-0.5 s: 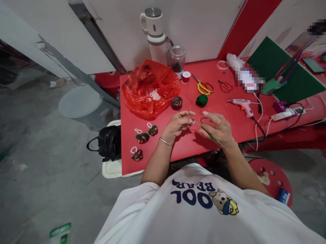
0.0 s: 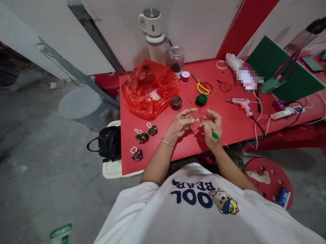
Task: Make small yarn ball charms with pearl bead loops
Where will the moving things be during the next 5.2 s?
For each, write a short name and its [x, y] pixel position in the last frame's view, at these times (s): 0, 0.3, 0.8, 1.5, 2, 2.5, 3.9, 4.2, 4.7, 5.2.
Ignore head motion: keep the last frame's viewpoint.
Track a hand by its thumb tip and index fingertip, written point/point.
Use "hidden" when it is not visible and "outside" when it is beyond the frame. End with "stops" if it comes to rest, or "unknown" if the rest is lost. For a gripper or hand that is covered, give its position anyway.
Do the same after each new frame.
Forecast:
green-handled crochet hook: [214, 134] [211, 131] [213, 122] [193, 115] [193, 116] [189, 114] [200, 112] [206, 107] [202, 109] [203, 109]
small multicolored yarn crochet piece: [196, 120] [197, 119] [197, 115] [188, 103] [185, 105] [185, 105] [191, 104] [195, 102] [192, 103] [191, 101]
left hand: [197, 121]/[197, 111] [199, 119]/[196, 104] [202, 114]/[198, 101] [198, 102]/[190, 97] [192, 107]/[186, 105] [188, 105]/[183, 104] [194, 103]/[191, 96] [198, 101]/[192, 94] [194, 98]/[183, 92] [192, 98]/[184, 91]
right hand: [205, 125]/[199, 127] [202, 121]/[202, 119] [201, 118]/[200, 120] [186, 108]/[185, 105] [185, 110]/[186, 108] [186, 111]/[182, 105] [192, 108]/[191, 110] [199, 102]/[198, 107] [193, 108]/[191, 102] [195, 109]/[193, 103]

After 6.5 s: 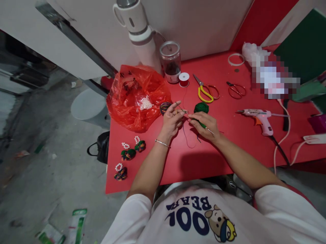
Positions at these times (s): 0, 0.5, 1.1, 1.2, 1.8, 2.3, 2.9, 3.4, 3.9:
green-handled crochet hook: [202, 125] [202, 124] [202, 124] [202, 125] [201, 128] [201, 126] [206, 123] [208, 120] [208, 120]
small multicolored yarn crochet piece: [185, 115] [186, 116] [185, 116] [185, 116] [187, 117] [182, 117] stops
left hand: [186, 112]/[181, 101] [188, 114]/[177, 98] [187, 115]/[179, 99] [187, 115]/[180, 100] [189, 113]/[181, 103] [182, 117]/[180, 105] [181, 120]/[181, 110] [181, 119]/[181, 111] [183, 118]/[181, 110]
right hand: [191, 122]/[186, 117] [191, 120]/[186, 119] [190, 121]/[186, 118] [189, 122]/[185, 120] [190, 123]/[185, 119] [189, 127]/[185, 119] [192, 124]/[188, 122] [196, 118]/[191, 117] [196, 119]/[191, 119]

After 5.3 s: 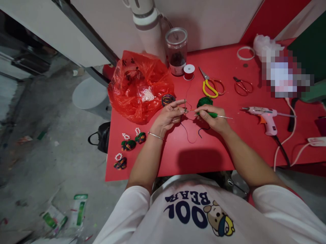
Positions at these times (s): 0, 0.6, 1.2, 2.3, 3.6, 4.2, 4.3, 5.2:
green-handled crochet hook: [212, 115] [212, 114] [209, 112] [213, 108] [205, 118] [206, 117] [206, 117] [207, 113]
left hand: [187, 111]/[186, 102] [188, 111]/[188, 102] [193, 112]/[192, 103] [192, 106]/[187, 96] [195, 107]/[179, 91] [193, 109]/[186, 95] [191, 110]/[186, 96] [187, 112]/[186, 97]
right hand: [199, 112]/[194, 112] [200, 110]/[194, 111] [201, 108]/[196, 109] [209, 99]/[203, 105] [195, 114]/[191, 111] [195, 116]/[191, 110] [194, 116]/[191, 111] [199, 111]/[193, 111]

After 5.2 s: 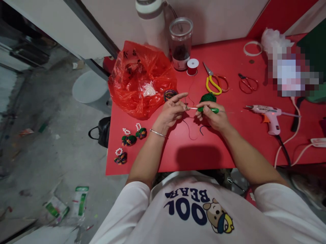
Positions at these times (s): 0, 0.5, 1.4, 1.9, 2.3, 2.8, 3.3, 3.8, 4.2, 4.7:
green-handled crochet hook: [210, 110] [208, 116] [211, 111] [208, 116] [209, 118] [208, 116] [209, 116] [210, 115] [212, 115] [209, 117]
small multicolored yarn crochet piece: [187, 108] [196, 108] [187, 108] [195, 109] [196, 109] [195, 110] [196, 108] [192, 108] [187, 109] [187, 109]
left hand: [189, 109]/[188, 93] [197, 104]/[185, 91] [187, 109]/[189, 99] [197, 108]/[190, 92] [199, 109]/[190, 95] [197, 109]/[190, 92] [198, 107]/[189, 91] [192, 109]/[192, 97] [185, 109]/[189, 100] [185, 110]/[190, 101]
right hand: [203, 107]/[195, 107] [199, 111]/[196, 109] [201, 108]/[194, 108] [197, 111]/[195, 109] [199, 113]/[195, 110] [195, 113]/[195, 111] [195, 114]/[194, 109] [197, 112]/[195, 107] [196, 113]/[194, 111] [195, 115]/[193, 112]

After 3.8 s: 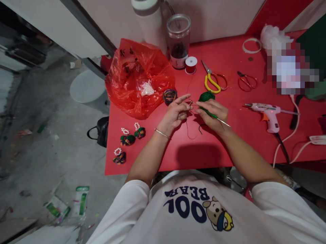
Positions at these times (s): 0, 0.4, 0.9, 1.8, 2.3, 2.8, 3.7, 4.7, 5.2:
left hand: [190, 107]/[191, 96] [184, 108]/[188, 99] [184, 109]/[188, 100] [199, 108]/[187, 87] [200, 107]/[188, 88] [200, 106]/[188, 89] [199, 105]/[185, 86] [198, 102]/[182, 86] [193, 99]/[181, 84]

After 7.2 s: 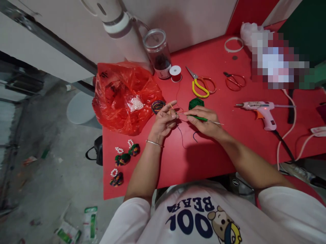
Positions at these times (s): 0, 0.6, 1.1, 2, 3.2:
green-handled crochet hook: [200, 119] [200, 120] [194, 119] [200, 114] [212, 98]
small multicolored yarn crochet piece: [177, 117] [176, 118] [180, 115] [190, 103] [193, 97]
left hand: [177, 115]/[177, 102] [175, 116]/[177, 102] [180, 115]/[179, 102] [190, 103]/[185, 93] [195, 93]/[189, 85]
right hand: [188, 117]/[184, 116] [188, 119]/[182, 117] [185, 118]/[180, 116] [192, 106]/[187, 105] [204, 90]/[199, 93]

